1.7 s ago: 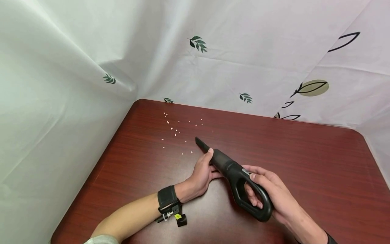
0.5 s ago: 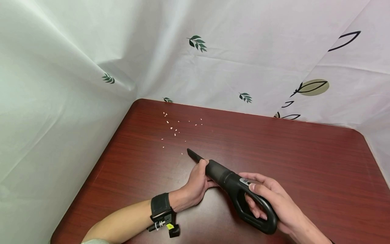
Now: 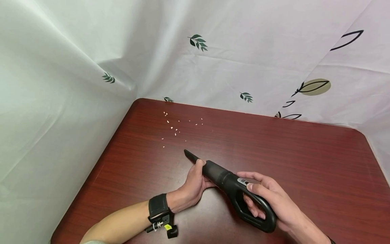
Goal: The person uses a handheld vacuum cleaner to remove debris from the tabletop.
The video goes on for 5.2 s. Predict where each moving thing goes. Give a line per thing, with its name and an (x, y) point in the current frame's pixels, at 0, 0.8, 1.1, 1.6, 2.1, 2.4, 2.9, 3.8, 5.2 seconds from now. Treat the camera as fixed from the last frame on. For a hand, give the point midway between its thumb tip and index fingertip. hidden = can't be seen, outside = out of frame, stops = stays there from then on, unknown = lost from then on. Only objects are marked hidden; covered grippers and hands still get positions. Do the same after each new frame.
black handheld vacuum cleaner: (230, 183) (228, 177) (225, 173) (227, 167) (228, 161) (227, 158) (226, 152) (223, 152) (214, 145)
left hand: (212, 167) (211, 158) (211, 153) (216, 145) (218, 141) (218, 139) (218, 134) (213, 134) (203, 130)
right hand: (245, 181) (241, 176) (239, 174) (241, 169) (241, 165) (241, 162) (240, 155) (236, 156) (227, 147)

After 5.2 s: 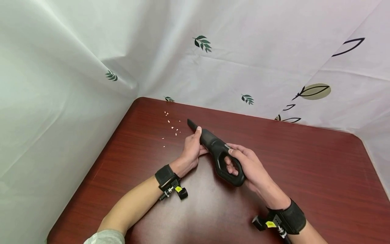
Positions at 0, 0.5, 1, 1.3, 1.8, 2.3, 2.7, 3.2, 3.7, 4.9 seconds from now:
black handheld vacuum cleaner: (215, 146) (211, 142) (207, 138) (205, 136) (201, 132) (198, 129) (196, 127) (199, 128) (205, 131) (219, 139)
left hand: (204, 130) (200, 128) (195, 124) (192, 123) (187, 120) (184, 118) (182, 116) (183, 118) (188, 120) (200, 128)
right hand: (229, 148) (224, 143) (220, 137) (218, 135) (213, 130) (210, 127) (207, 125) (210, 126) (217, 128) (232, 135)

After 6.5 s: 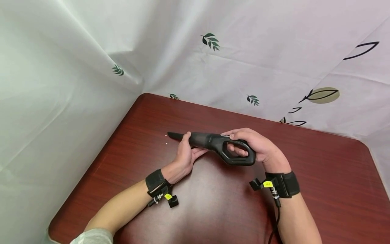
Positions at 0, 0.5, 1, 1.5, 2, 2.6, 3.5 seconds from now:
black handheld vacuum cleaner: (214, 143) (214, 145) (215, 148) (219, 152) (225, 154) (232, 149) (237, 137)
left hand: (193, 133) (192, 136) (193, 139) (197, 142) (203, 142) (211, 136) (213, 129)
right hand: (226, 140) (225, 141) (228, 143) (231, 146) (239, 150) (248, 147) (264, 139)

